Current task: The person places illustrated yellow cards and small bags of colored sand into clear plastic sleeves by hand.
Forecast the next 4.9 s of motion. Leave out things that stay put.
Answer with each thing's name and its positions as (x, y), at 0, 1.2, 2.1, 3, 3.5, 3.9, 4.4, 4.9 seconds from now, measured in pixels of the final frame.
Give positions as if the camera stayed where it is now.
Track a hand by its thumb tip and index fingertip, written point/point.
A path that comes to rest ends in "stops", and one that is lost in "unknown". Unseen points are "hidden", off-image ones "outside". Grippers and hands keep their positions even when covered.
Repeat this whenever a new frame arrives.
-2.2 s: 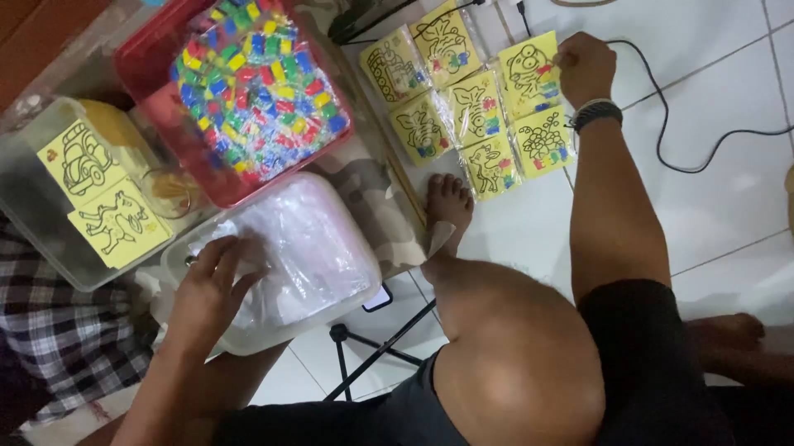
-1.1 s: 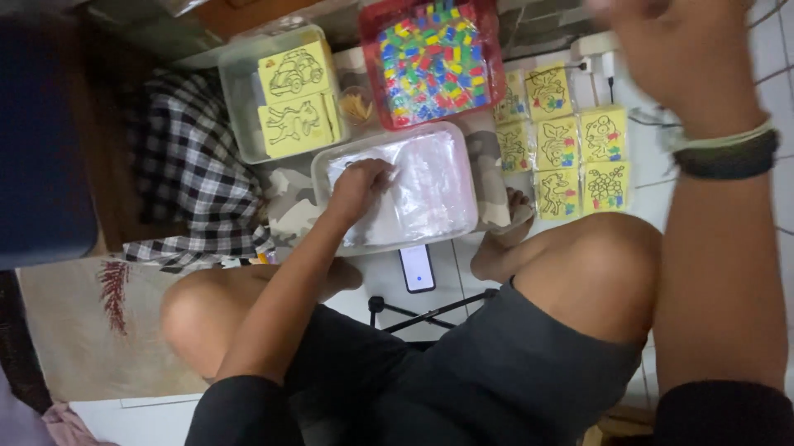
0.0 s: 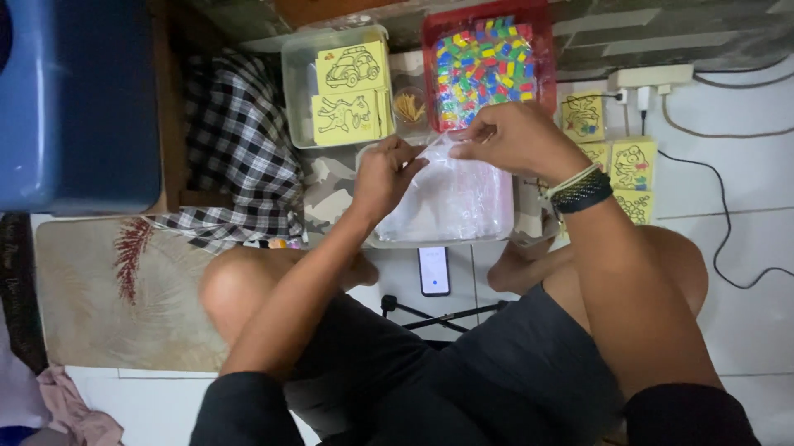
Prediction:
clear plastic sleeve: (437, 167) (367, 95) (327, 60) (258, 63) (249, 47) (266, 49) (249, 35) (307, 44)
yellow deer card: (346, 115) (346, 115) (346, 115) (346, 115) (332, 108) (348, 124) (329, 120) (442, 23)
left hand: (422, 164)/(425, 151) (372, 120)/(370, 105) (326, 86)/(323, 76) (257, 74)/(246, 57) (243, 63)/(234, 48) (256, 57)/(247, 46) (245, 51)/(233, 37) (305, 70)/(301, 60)
right hand: (464, 151)/(469, 140) (400, 76)/(401, 48) (403, 73)/(401, 58) (343, 134)/(324, 97) (355, 96)/(350, 81) (352, 105)/(350, 101) (356, 120)/(335, 91) (485, 12)/(498, 12)

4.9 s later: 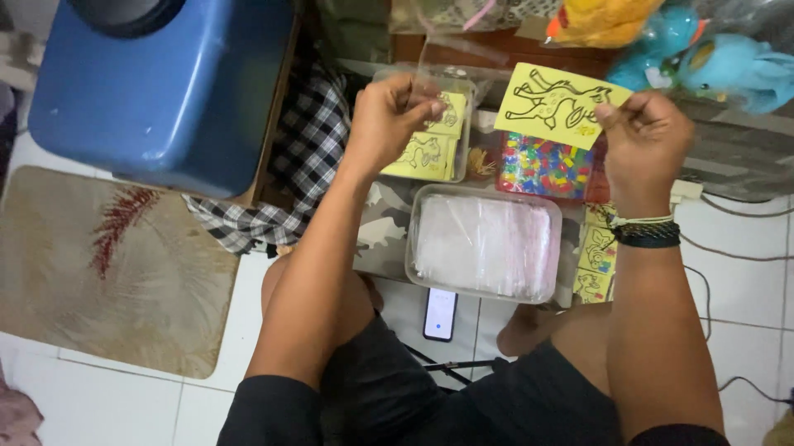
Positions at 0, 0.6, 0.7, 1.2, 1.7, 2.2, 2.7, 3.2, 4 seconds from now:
clear plastic sleeve: (452, 87) (486, 163) (487, 166) (486, 179) (486, 175) (484, 163) (481, 165) (485, 166) (498, 162)
yellow deer card: (561, 105) (569, 114) (560, 119) (548, 137) (528, 149) (491, 164) (474, 174) (479, 178) (492, 172)
left hand: (440, 108)/(438, 98) (467, 163)/(472, 156) (468, 164)/(471, 159) (474, 174)/(482, 167) (470, 176)/(469, 173) (473, 167)/(472, 156) (472, 161)/(475, 148) (478, 162)/(484, 150) (474, 170)/(477, 161)
right hand: (603, 109)/(618, 114) (596, 112)/(609, 125) (589, 115)/(600, 128) (586, 123)/(585, 126) (558, 129)/(552, 114) (519, 150)/(517, 139) (524, 143)/(524, 130) (500, 167)/(505, 151) (519, 147)/(520, 144)

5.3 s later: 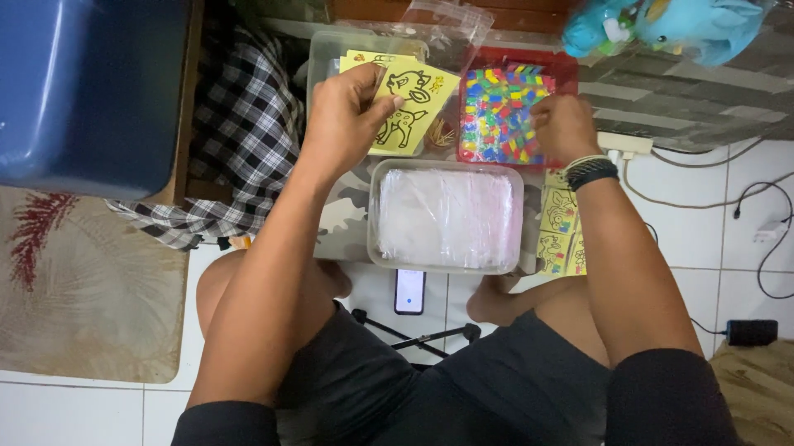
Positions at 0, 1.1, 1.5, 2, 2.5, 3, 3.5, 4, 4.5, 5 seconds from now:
clear plastic sleeve: (422, 81) (454, 110) (456, 123) (460, 129) (463, 124) (408, 64) (405, 62) (411, 63) stops
yellow deer card: (411, 107) (441, 129) (444, 140) (450, 144) (446, 139) (406, 84) stops
small bag of colored sand: hidden (538, 74) (522, 87) (485, 119) (467, 147) (430, 86) (421, 87) stops
left hand: (393, 102)/(390, 92) (426, 126)/(420, 126) (432, 140)/(426, 132) (437, 144)/(434, 141) (437, 139)/(438, 131) (389, 83)/(390, 69) (382, 82)/(382, 71) stops
right hand: (547, 120)/(536, 116) (585, 69)/(602, 55) (537, 87)/(545, 75) (502, 103)/(504, 94) (496, 101)/(495, 83) (480, 127)/(459, 115) (452, 147)/(436, 139) (449, 124)/(446, 123) (448, 124)/(445, 118) (446, 117)/(449, 120)

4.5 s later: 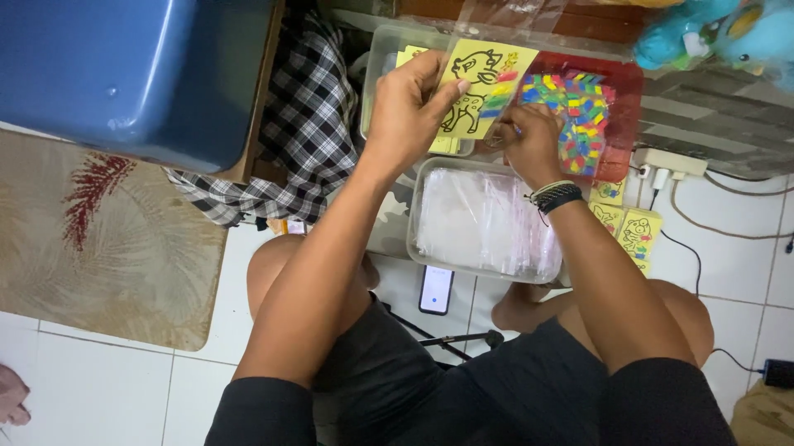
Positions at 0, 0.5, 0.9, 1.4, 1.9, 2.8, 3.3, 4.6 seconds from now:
clear plastic sleeve: (490, 68) (490, 70) (489, 71) (492, 70) (494, 71) (496, 73) (498, 81) (523, 142)
yellow deer card: (481, 89) (481, 91) (481, 92) (484, 91) (486, 92) (487, 92) (488, 100) (511, 156)
small bag of colored sand: (499, 94) (497, 96) (497, 97) (500, 96) (502, 98) (502, 99) (507, 107) (531, 168)
left hand: (459, 86)/(461, 77) (459, 88)/(460, 77) (459, 87)/(461, 77) (461, 86)/(463, 75) (461, 89)/(464, 76) (465, 89)/(465, 80) (471, 94)/(474, 77) (501, 154)/(502, 147)
right hand: (500, 132)/(497, 126) (499, 125)/(502, 128) (503, 126)/(503, 124) (502, 131)/(498, 117) (501, 132)/(502, 130) (509, 126)/(509, 125) (596, 100)/(600, 93) (574, 121)/(561, 117)

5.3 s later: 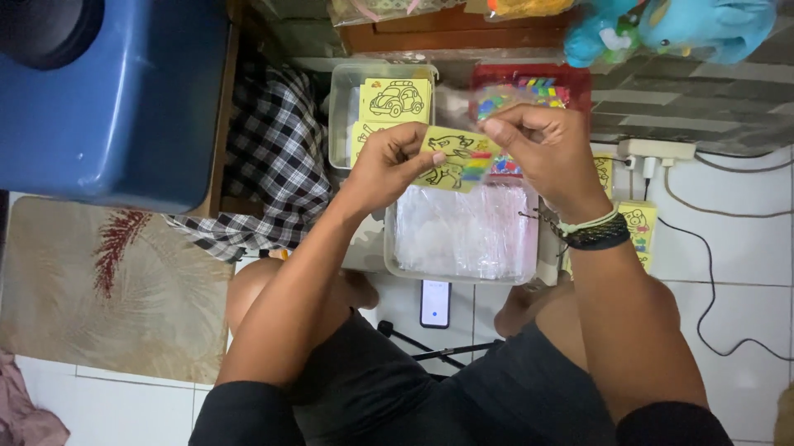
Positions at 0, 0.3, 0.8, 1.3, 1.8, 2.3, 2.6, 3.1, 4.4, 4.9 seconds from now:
clear plastic sleeve: (459, 147) (456, 148) (449, 140) (452, 153) (436, 141) (435, 145) (435, 147) (437, 147) (477, 146) (569, 126)
yellow deer card: (455, 159) (455, 162) (447, 156) (452, 155) (436, 143) (435, 147) (435, 148) (437, 148) (477, 146) (569, 126)
small bag of colored sand: (476, 166) (470, 169) (460, 173) (450, 177) (432, 166) (428, 167) (429, 167) (430, 166) (478, 181) (571, 157)
left hand: (440, 159)/(444, 144) (444, 147)/(446, 132) (429, 128)/(430, 110) (448, 157)/(454, 109) (428, 132)/(436, 104) (428, 135)/(434, 119) (426, 132)/(431, 124) (433, 135)/(435, 127) (440, 146)/(439, 147) (440, 204)/(449, 181)
right hand: (485, 127)/(482, 131) (473, 137)/(472, 143) (476, 128)/(476, 144) (496, 105)/(484, 123) (472, 132)/(480, 84) (471, 131)/(470, 116) (470, 132)/(471, 123) (473, 130)/(474, 129) (515, 138)/(518, 136) (626, 123)/(630, 131)

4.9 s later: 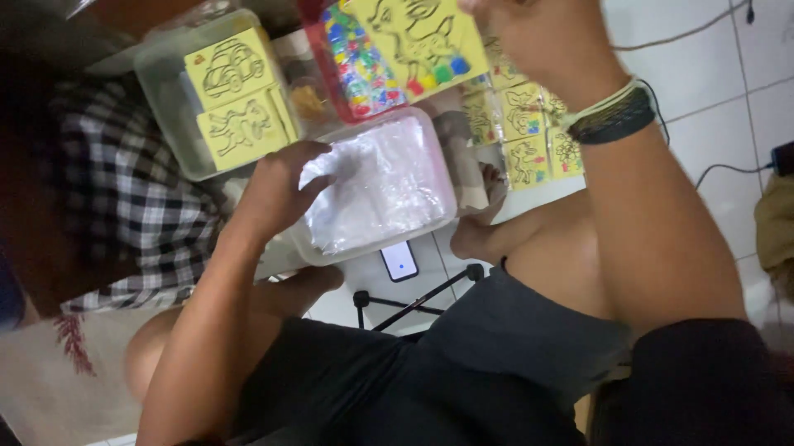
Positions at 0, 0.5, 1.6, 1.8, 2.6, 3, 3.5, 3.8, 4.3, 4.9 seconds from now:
clear plastic sleeve: (419, 37) hidden (449, 72) (450, 74) hidden hidden hidden hidden hidden hidden
yellow deer card: (419, 37) hidden (449, 72) (450, 74) hidden hidden hidden hidden hidden hidden
small bag of colored sand: (438, 76) hidden (455, 89) (455, 92) hidden hidden hidden hidden hidden hidden
clear plastic sleeve: hidden hidden hidden hidden hidden (320, 152) (268, 135) (272, 115) (268, 109) (161, 45)
left hand: (325, 183)/(325, 152) (336, 189)/(341, 159) (342, 198)/(338, 162) (342, 197)/(339, 163) (331, 170)/(331, 164) (304, 153)/(300, 160) (276, 160)/(188, 67) (282, 152)/(276, 114) (284, 142)/(273, 114) (182, 102)/(164, 80)

